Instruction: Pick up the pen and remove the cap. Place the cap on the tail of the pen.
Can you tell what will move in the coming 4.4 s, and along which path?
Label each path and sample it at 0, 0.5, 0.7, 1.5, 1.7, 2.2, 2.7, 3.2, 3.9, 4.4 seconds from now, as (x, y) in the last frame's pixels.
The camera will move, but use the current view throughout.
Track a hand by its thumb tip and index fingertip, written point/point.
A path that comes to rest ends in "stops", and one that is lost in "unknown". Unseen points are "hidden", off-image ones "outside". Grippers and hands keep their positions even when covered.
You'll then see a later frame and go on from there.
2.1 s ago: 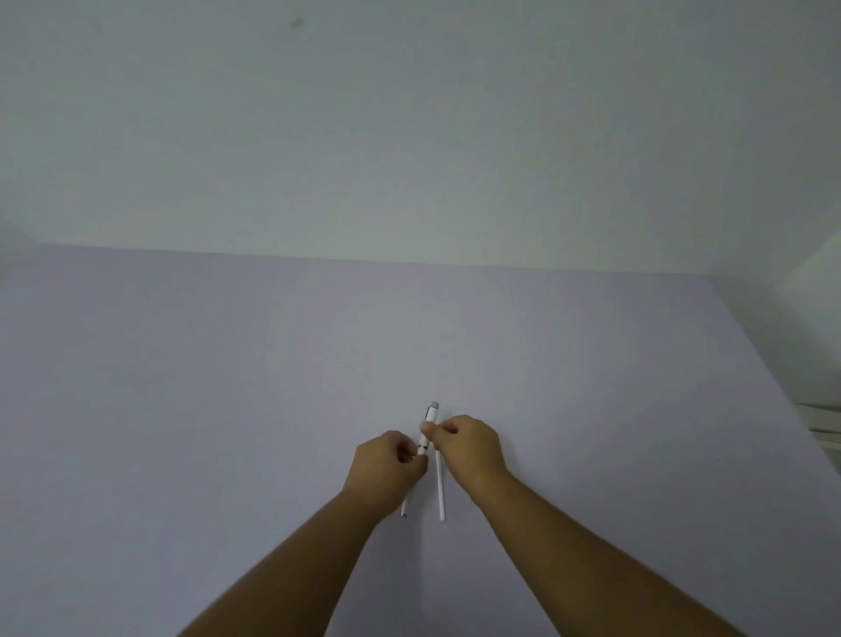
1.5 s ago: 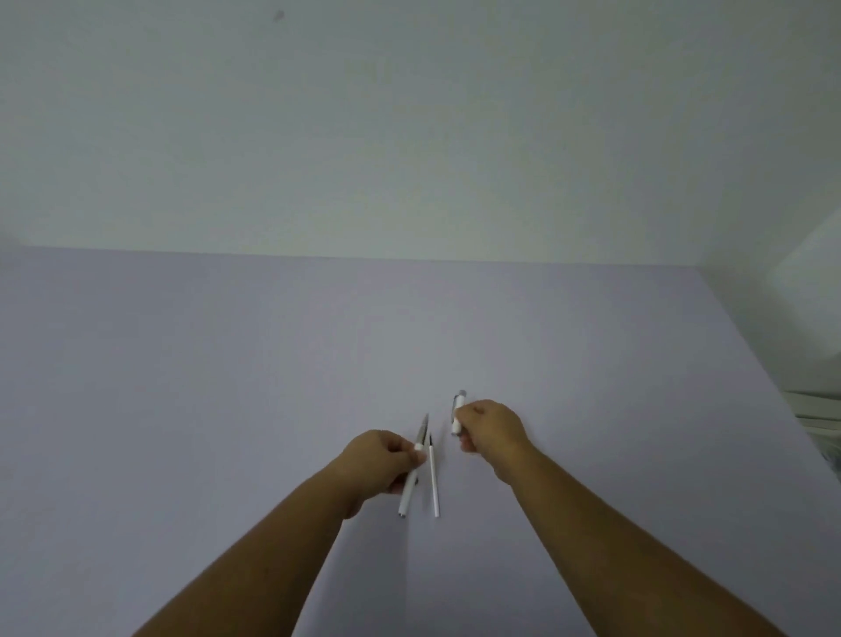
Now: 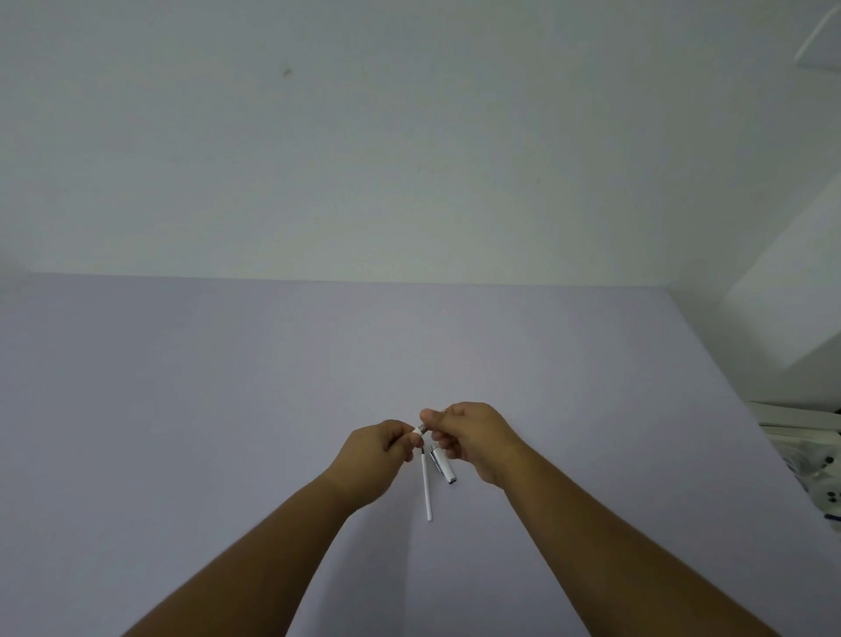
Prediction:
white pen barrel: (414, 433) (413, 430) (416, 429) (415, 421) (414, 420) (412, 415) (401, 421) (401, 442) (418, 432) (407, 441)
silver pen tip section: (424, 427) (427, 425) (428, 425) (428, 416) (428, 414) (444, 392) (468, 377) (455, 452) stops
clear refill with dark ink: hidden hidden hidden hidden hidden (424, 407) (419, 405) (418, 427) (443, 410) hidden
left hand: (413, 427)/(421, 443) (412, 425)/(412, 442) (414, 425)/(410, 445) (414, 419)/(412, 437) (413, 413)/(411, 432) (413, 411)/(412, 425) (402, 413)/(416, 413) (404, 436)/(417, 435) (421, 423)/(430, 424) (406, 440)/(415, 439)
right hand: (422, 414)/(426, 428) (422, 409)/(422, 415) (430, 420)/(426, 414) (427, 406)/(426, 412) (424, 401)/(424, 409) (436, 395)/(430, 391) (463, 384)/(462, 372) (467, 457)/(461, 451) (459, 389)/(458, 391) (463, 436)/(464, 437)

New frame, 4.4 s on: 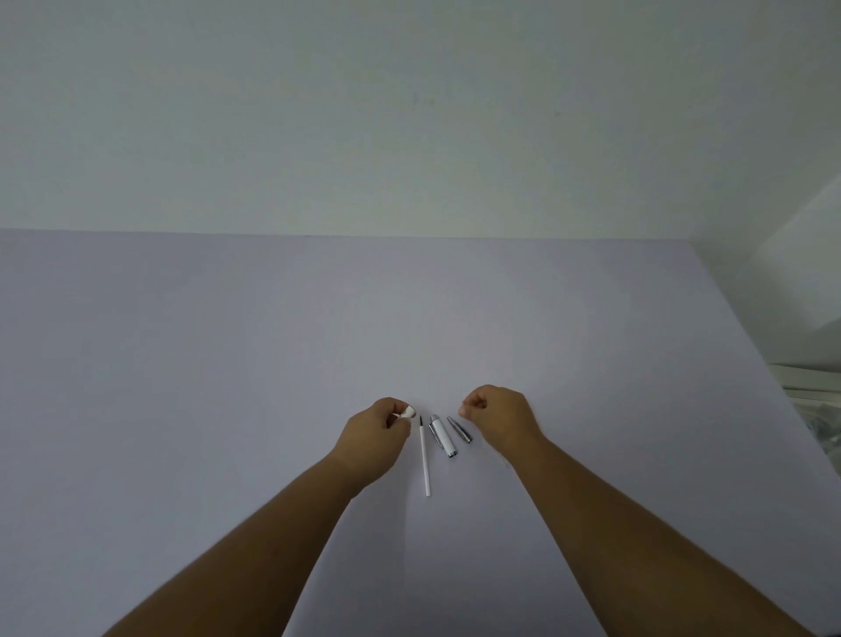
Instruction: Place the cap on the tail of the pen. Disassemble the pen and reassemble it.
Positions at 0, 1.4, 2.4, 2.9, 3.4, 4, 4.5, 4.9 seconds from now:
white pen barrel: (403, 415) (383, 440) (401, 422) (396, 427) (404, 427) (408, 415) (414, 408) (423, 404)
silver pen tip section: (460, 429) (460, 429) (460, 429) (449, 427) (451, 362) (430, 387) (430, 396) (441, 392)
white ink refill: (424, 457) (427, 412) (417, 401) (411, 405) (421, 406) hidden hidden hidden
left hand: (402, 415)/(412, 412) (386, 443)/(385, 436) (410, 421)/(411, 415) (405, 423)/(410, 408) (411, 424)/(419, 408) (417, 413)/(412, 405) (419, 408)/(415, 409) (424, 408)/(423, 408)
right hand: (464, 407)/(466, 408) (422, 417)/(424, 420) (452, 380)/(453, 395) (461, 429)/(463, 436) (452, 364)/(447, 359) (428, 388)/(424, 384) (418, 373)/(435, 394) (427, 362)/(444, 394)

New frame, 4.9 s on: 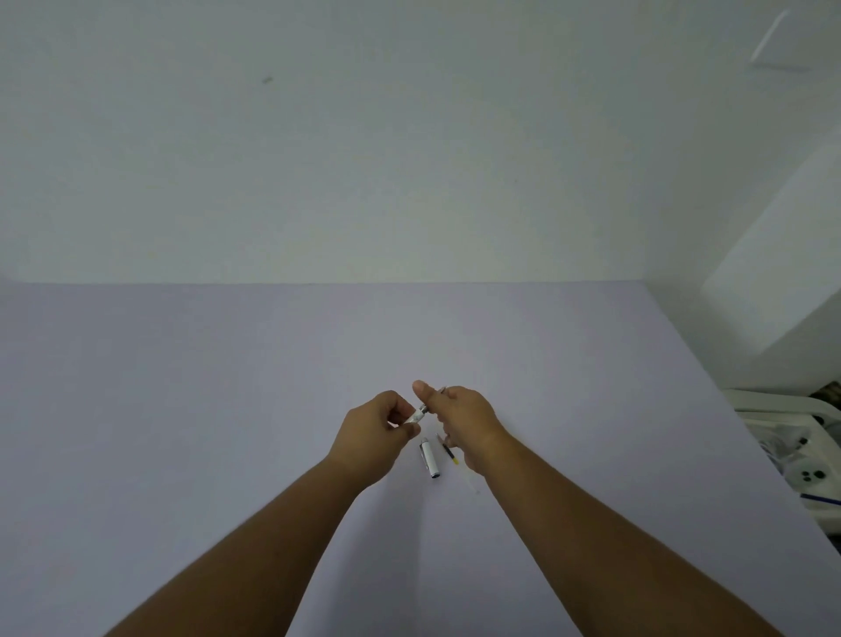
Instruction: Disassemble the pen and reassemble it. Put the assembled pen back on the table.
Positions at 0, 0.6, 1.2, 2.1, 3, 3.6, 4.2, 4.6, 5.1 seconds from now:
white pen barrel: (413, 419) (413, 413) (418, 406) (421, 406) (386, 436) (390, 442) (396, 439) (395, 440) (404, 453)
white pen cap with clip: (430, 458) (430, 458) (430, 458) (430, 458) (430, 459) (429, 373) (416, 384) (413, 385) (409, 401)
silver pen tip section: (427, 407) (427, 403) (433, 396) (434, 396) (394, 389) (401, 394) hidden hidden hidden
right hand: (415, 382)/(430, 410) (413, 380)/(426, 408) (422, 375)/(427, 396) (425, 377)/(427, 392) (436, 435)/(437, 445) (433, 364)/(426, 369) (413, 376)/(410, 383) (410, 376)/(407, 383) (451, 416)/(449, 419)

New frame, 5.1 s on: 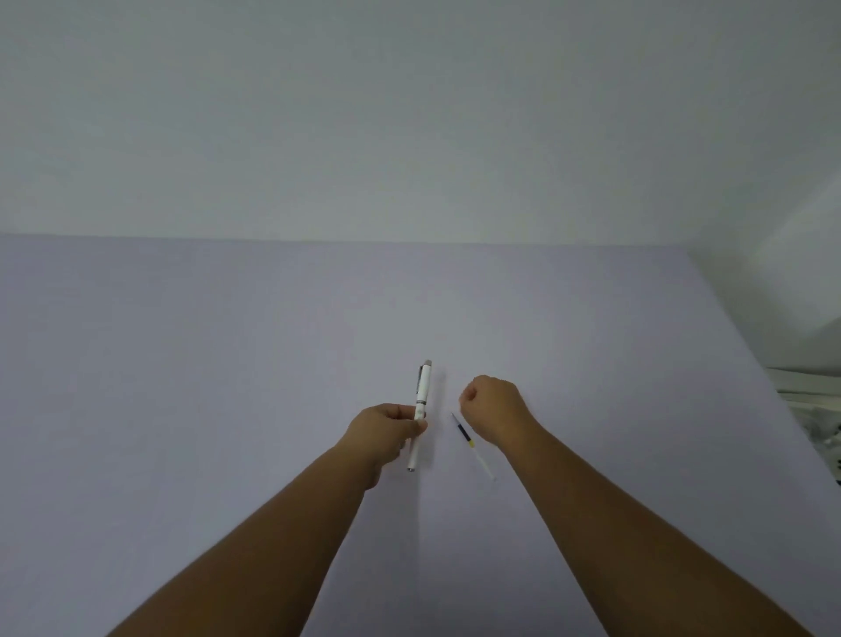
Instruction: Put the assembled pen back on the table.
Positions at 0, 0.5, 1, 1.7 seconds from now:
white pen barrel: (417, 439) (426, 463) stops
white pen cap with clip: (423, 382) (423, 410) stops
clear refill with dark ink: (472, 444) (452, 434) stops
left hand: (422, 421)/(423, 417) (430, 446)/(423, 439) (430, 444)/(422, 441) (429, 443)/(420, 445)
right hand: (469, 398)/(466, 400) (463, 440)/(456, 433) (455, 443)/(452, 435) (450, 442)/(454, 441)

